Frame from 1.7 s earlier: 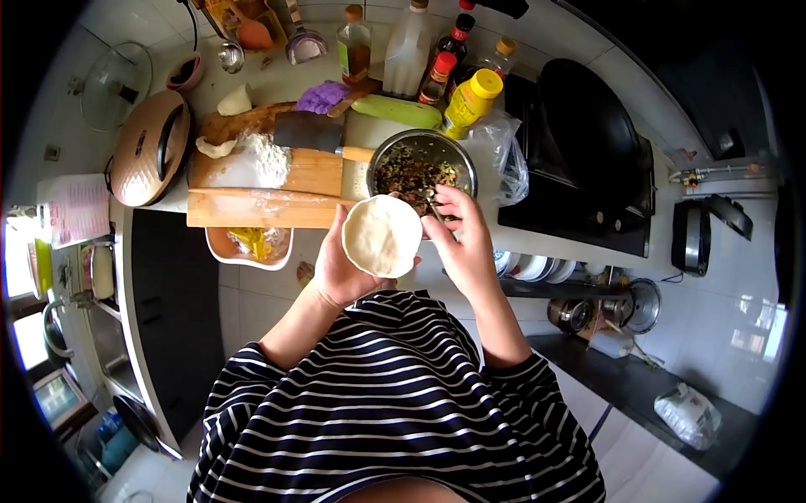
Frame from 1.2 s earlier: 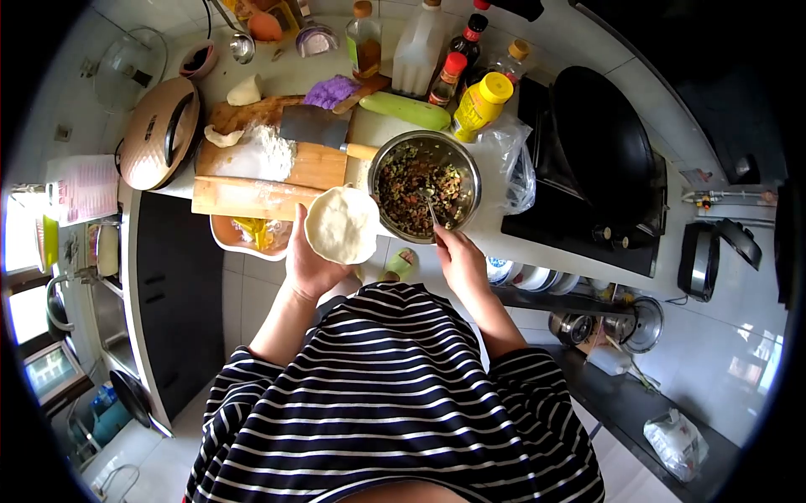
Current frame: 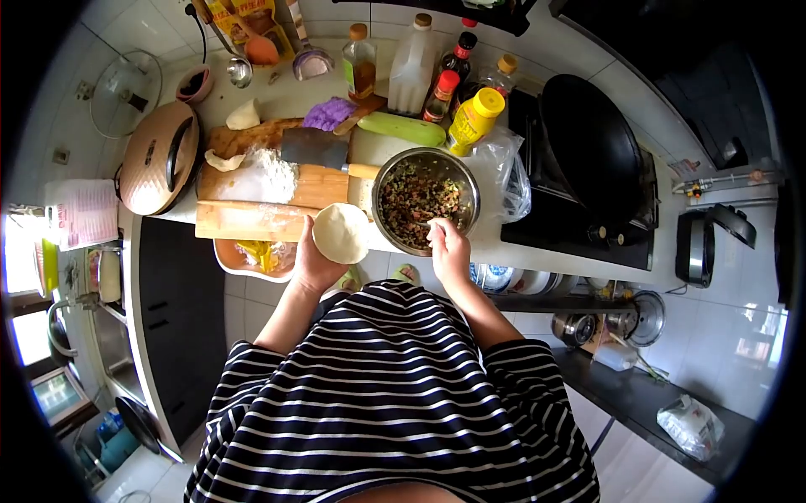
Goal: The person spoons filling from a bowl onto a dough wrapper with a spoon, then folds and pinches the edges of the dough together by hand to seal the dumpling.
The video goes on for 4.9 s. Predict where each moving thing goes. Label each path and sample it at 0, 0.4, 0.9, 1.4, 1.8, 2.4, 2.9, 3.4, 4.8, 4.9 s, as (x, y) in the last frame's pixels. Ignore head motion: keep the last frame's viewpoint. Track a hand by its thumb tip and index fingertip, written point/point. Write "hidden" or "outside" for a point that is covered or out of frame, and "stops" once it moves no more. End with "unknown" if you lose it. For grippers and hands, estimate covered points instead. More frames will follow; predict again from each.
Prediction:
round white dough wrapper: (341, 233) (341, 226) (377, 216) (391, 208) (378, 210) (343, 224) (343, 222) (354, 215) (385, 208) (389, 205)
metal spoon: (427, 224) (427, 224) (445, 214) (424, 216) (457, 202) (436, 241) (433, 232) (454, 228) (430, 215) (424, 219)
left hand: (306, 216)/(345, 208) (303, 206)/(345, 199) (338, 188)/(386, 189) (352, 176)/(404, 179) (339, 182)/(386, 182) (307, 203)/(347, 198) (305, 201)/(347, 196) (316, 190)/(362, 189) (347, 173)/(398, 176) (350, 170)/(401, 172)
right hand: (433, 226)/(430, 225) (454, 221)/(446, 221) (493, 228)/(483, 223) (456, 261)/(456, 244) (502, 239)/(495, 226) (442, 246)/(441, 240) (464, 233)/(456, 231) (482, 232)/(473, 232) (468, 246)/(461, 230) (449, 256)/(447, 239)

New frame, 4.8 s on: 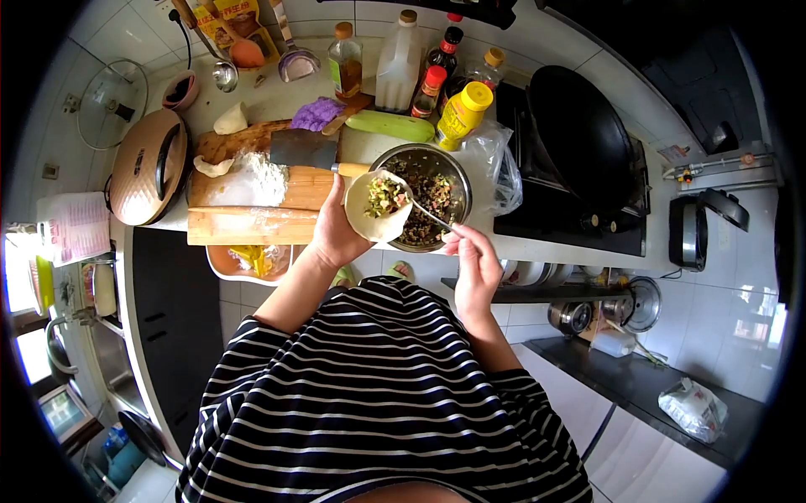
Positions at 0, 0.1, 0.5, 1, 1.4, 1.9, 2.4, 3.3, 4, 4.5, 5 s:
round white dough wrapper: (378, 206) (381, 203) (380, 188) (379, 184) (378, 187) (342, 212) (340, 212) (334, 208) (371, 200) stops
metal spoon: (423, 211) (418, 215) (421, 200) (417, 211) (418, 205) (440, 230) (422, 232) (418, 217) (413, 211) (412, 207) (414, 199)
left hand: (337, 173)/(389, 173) (341, 170)/(392, 169) (337, 155)/(391, 153) (334, 152)/(389, 149) (333, 155)/(388, 150) (304, 188)/(349, 182) (305, 190)/(347, 182) (294, 184)/(341, 176) (330, 168)/(381, 162) (326, 158)/(386, 156) (327, 157)/(383, 152)
right hand: (463, 240)/(455, 225) (444, 251)/(441, 234) (453, 250)/(451, 234) (459, 251)/(453, 231) (470, 244)/(463, 223) (454, 233)/(452, 224) (444, 231)/(437, 232) (457, 227)/(447, 224) (448, 256)/(446, 237) (442, 257)/(441, 239) (444, 251)/(443, 233)

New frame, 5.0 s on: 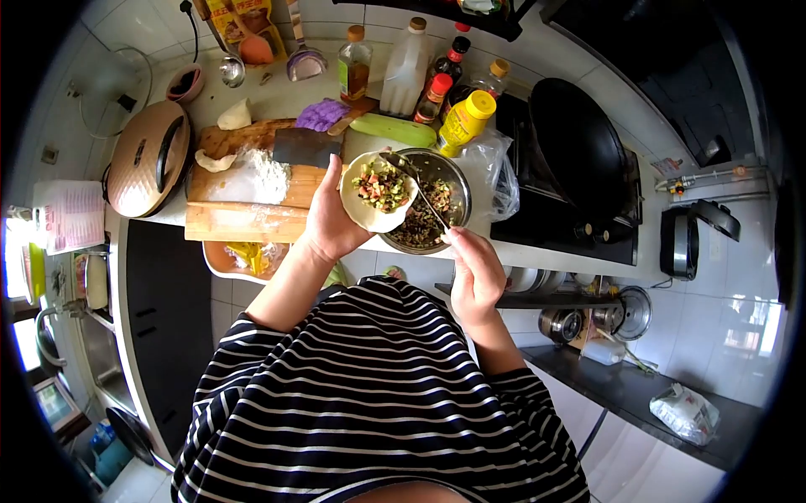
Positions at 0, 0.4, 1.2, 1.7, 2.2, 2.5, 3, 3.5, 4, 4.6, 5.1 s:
round white dough wrapper: (379, 192) (383, 191) (373, 200) (366, 206) (353, 206) (346, 206) (340, 202) (345, 203) (351, 205) (364, 200) (377, 195)
metal spoon: (424, 197) (430, 198) (427, 195) (458, 195) (438, 237) (424, 236) (427, 224) (446, 228) (457, 214) (420, 201) (422, 202)
left hand: (338, 155)/(392, 152) (340, 154)/(397, 151) (333, 160)/(389, 160) (322, 174)/(374, 172) unknown
right hand: (450, 250)/(452, 231) (477, 244)/(476, 224) (495, 196)/(482, 194) (502, 210)/(494, 207) (450, 240)/(448, 237) (443, 236)/(439, 237) (457, 225)/(452, 224) (477, 230)/(470, 230) (499, 226)/(488, 222) (460, 249)/(454, 231) (463, 247)/(458, 230)

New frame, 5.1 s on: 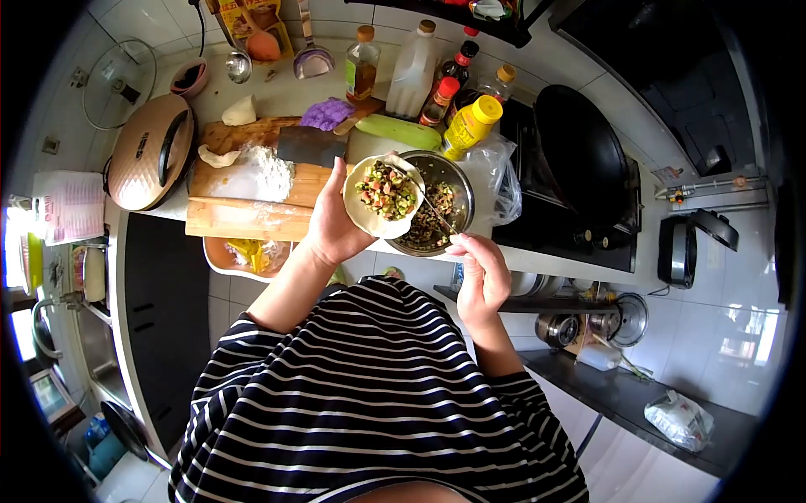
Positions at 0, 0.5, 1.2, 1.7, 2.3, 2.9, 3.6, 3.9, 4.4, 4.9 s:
round white dough wrapper: (383, 196) (385, 194) (387, 191) (393, 194) (387, 191) hidden hidden (392, 194) (387, 194) (398, 204)
metal spoon: (429, 205) (418, 209) (439, 195) (456, 224) (471, 215) (438, 204) (450, 204) (453, 203) (468, 214) (438, 242)
right hand: (468, 251)/(464, 234) (450, 254)/(449, 239) (494, 246)/(488, 225) (469, 239)/(467, 227) (486, 247)/(486, 232) (465, 255)/(464, 235) (473, 250)/(473, 231) (474, 244)/(472, 225) (482, 243)/(483, 226) (449, 262)/(445, 245)

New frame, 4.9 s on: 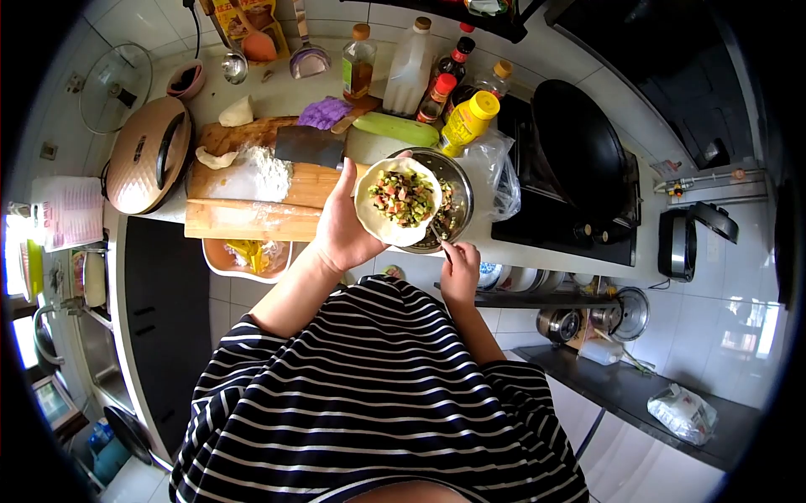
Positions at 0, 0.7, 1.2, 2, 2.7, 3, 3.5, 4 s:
round white dough wrapper: (398, 201) (402, 201) (398, 199) (395, 203) (399, 214) (398, 218) stops
left hand: (352, 156)/(412, 156) (356, 157)/(417, 158) (362, 158)/(418, 159) (368, 166)/(420, 167) (378, 184)/(424, 185) (393, 221)/(423, 197) (394, 234)/(426, 206) (407, 239)/(428, 189)
right hand: (449, 258)/(445, 242) (416, 248)/(422, 232) (416, 226)/(424, 218) (415, 217)/(418, 211) (418, 207)/(426, 200) (417, 208)/(425, 199) (408, 219)/(410, 211) (413, 217)/(413, 212)

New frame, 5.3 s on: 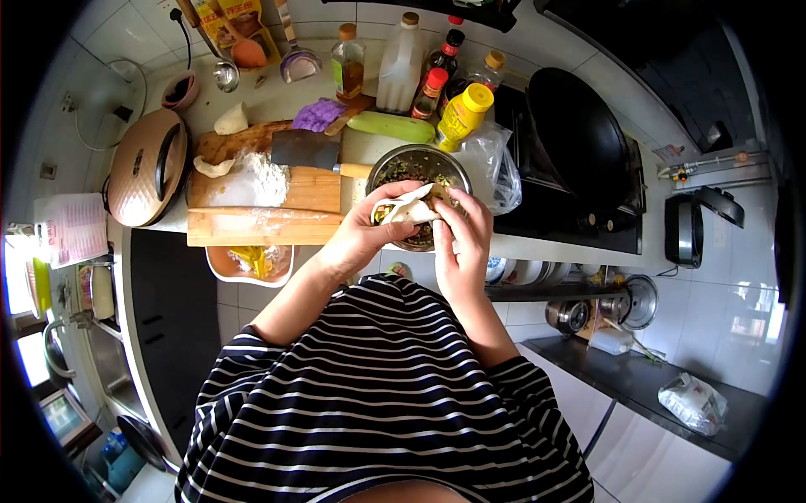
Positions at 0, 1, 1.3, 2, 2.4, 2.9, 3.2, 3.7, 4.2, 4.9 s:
right hand: (440, 221)/(440, 202) (428, 210)/(429, 201) (422, 206)/(427, 193) (424, 206)/(431, 203) (415, 203)/(431, 178) (409, 212)/(419, 193) (415, 208)/(420, 201) (410, 210)/(425, 186) (414, 210)/(420, 203) (417, 211)/(424, 204)

